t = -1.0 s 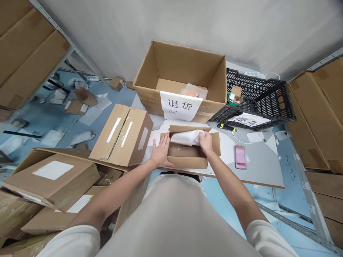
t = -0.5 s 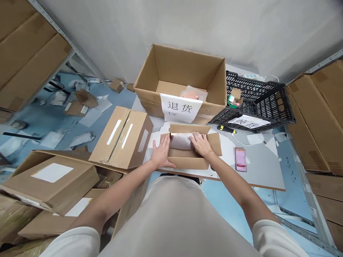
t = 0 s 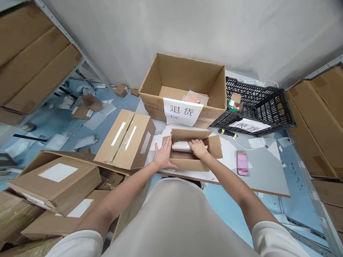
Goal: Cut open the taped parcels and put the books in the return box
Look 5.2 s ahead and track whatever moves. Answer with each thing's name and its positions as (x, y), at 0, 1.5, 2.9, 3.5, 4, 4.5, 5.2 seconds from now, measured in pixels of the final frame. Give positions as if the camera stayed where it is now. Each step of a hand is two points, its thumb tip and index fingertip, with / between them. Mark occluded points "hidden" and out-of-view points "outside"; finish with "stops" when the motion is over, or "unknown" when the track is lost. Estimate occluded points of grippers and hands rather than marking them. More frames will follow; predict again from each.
purple book: hidden (188, 138) (205, 145) (209, 155) (202, 146) (205, 151) (198, 149)
white foam wrapping sheet: (182, 146) (181, 167) (160, 158) stops
left hand: (178, 167)/(171, 140) (170, 137)/(170, 132) (187, 161)/(190, 159) (192, 164)/(195, 166) (185, 164)/(185, 152) (186, 161)/(192, 154) (181, 161)/(185, 156)
right hand: (194, 146)/(190, 145) (209, 135)/(206, 132) (237, 116)/(225, 123) (231, 125)/(215, 121) (222, 118)/(218, 123) (225, 123)/(217, 117) (222, 124)/(214, 127)

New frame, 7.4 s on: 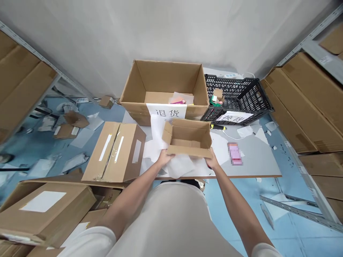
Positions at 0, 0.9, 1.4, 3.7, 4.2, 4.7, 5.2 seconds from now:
small open cardboard box: (189, 138) (285, 201) (248, 222) hidden hidden hidden hidden
white foam wrapping sheet: (174, 163) (239, 172) (269, 210) hidden hidden hidden hidden
taped cardboard parcel with white labels: (115, 152) (115, 152) (115, 152) (183, 147) (183, 147) (183, 147) (180, 151)
left hand: (176, 155)/(174, 149) (227, 180)/(235, 170) (241, 206)/(246, 203) (161, 155)/(158, 147) (164, 163)/(157, 150) (164, 163)/(162, 155) (155, 148)/(155, 152)
right hand: (203, 152)/(205, 148) (265, 234)/(279, 235) outside unknown

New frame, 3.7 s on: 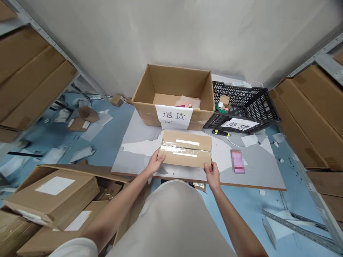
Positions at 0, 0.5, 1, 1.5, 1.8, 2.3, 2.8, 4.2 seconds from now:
left hand: (164, 155)/(162, 147) (166, 162)/(160, 149) (166, 162)/(164, 154) (159, 147)/(159, 151) (160, 142)/(159, 150) (154, 151)/(156, 151) (160, 166)/(160, 159) (159, 163)/(160, 158)

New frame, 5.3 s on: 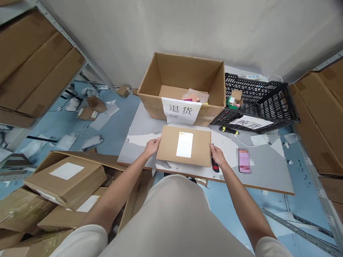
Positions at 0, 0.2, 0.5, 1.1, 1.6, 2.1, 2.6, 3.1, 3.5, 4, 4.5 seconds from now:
red and black utility knife: (215, 163) (215, 163) (215, 163) (215, 163) (215, 163) (218, 145) (172, 136) (161, 137) (161, 139) (212, 134) (248, 146)
left hand: (160, 139)/(162, 145) (159, 153)/(161, 149) (164, 161)/(164, 157) (162, 140)/(159, 148) (161, 140)/(159, 146) (171, 156)/(166, 143) (176, 156)/(175, 146) (176, 156)/(175, 146) (176, 157)/(174, 147) (175, 156)/(175, 146) (176, 163)/(173, 139)
right hand: (210, 145)/(207, 149) (207, 163)/(206, 155) (203, 166)/(203, 158) (208, 146)/(208, 153) (213, 152)/(215, 152) (220, 154)/(223, 148) (180, 142)/(173, 136) (179, 143)/(170, 137) (186, 143)/(175, 138) (241, 155)/(223, 148) (226, 162)/(224, 154)

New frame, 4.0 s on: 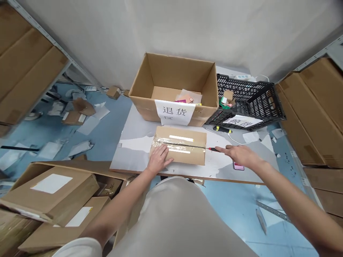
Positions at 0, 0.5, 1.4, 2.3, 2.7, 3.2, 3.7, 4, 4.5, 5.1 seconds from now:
red and black utility knife: (215, 150) (242, 155) (225, 157) (221, 169) (221, 180) (222, 164) (216, 164) (219, 141) (213, 163) (218, 166)
left hand: (172, 159)/(171, 149) (173, 166)/(168, 141) (171, 163)/(165, 139) (174, 163)/(165, 139) (174, 163)/(165, 138) (157, 155)/(154, 145) (160, 128)/(161, 125) (158, 155)/(155, 155) (166, 148)/(162, 142) (166, 132)/(162, 126)
right hand: (236, 154)/(219, 148) (222, 162)/(220, 153) (220, 165)/(216, 156) (217, 174)/(215, 164) (220, 179)/(219, 170) (214, 158)/(212, 155) (212, 160)/(211, 158) (208, 140)/(208, 140) (209, 158)/(208, 155) (213, 162)/(212, 160)

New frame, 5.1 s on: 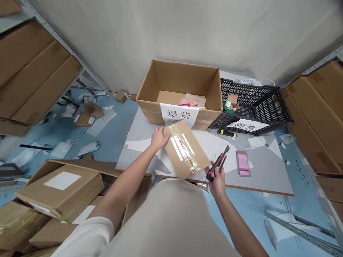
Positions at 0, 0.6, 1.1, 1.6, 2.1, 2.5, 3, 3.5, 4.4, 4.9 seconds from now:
taped cardboard parcel with white labels: (186, 149) (182, 150) (181, 150) (181, 150) (181, 149) (182, 149) (180, 148) (185, 157) (185, 146) (185, 157)
red and black utility knife: (218, 163) (216, 161) (217, 167) (220, 166) (216, 171) (222, 181) (209, 162) (220, 150) (212, 161) (223, 157)
left hand: (170, 135)/(166, 128) (171, 164)/(166, 141) (171, 168)/(166, 141) (172, 165)/(165, 140) (173, 164)/(165, 141) (173, 164)/(165, 140) (160, 161)/(157, 151) (163, 146)/(159, 154) (163, 161)/(165, 159) (158, 154)/(155, 164)
right hand: (216, 166)/(216, 163) (216, 165)/(216, 158) (218, 171)/(220, 163) (222, 168)/(220, 160) (218, 178)/(217, 168) (225, 185)/(223, 176) (210, 165)/(208, 163) (220, 153)/(218, 152) (213, 165)/(210, 164) (223, 162)/(221, 159)

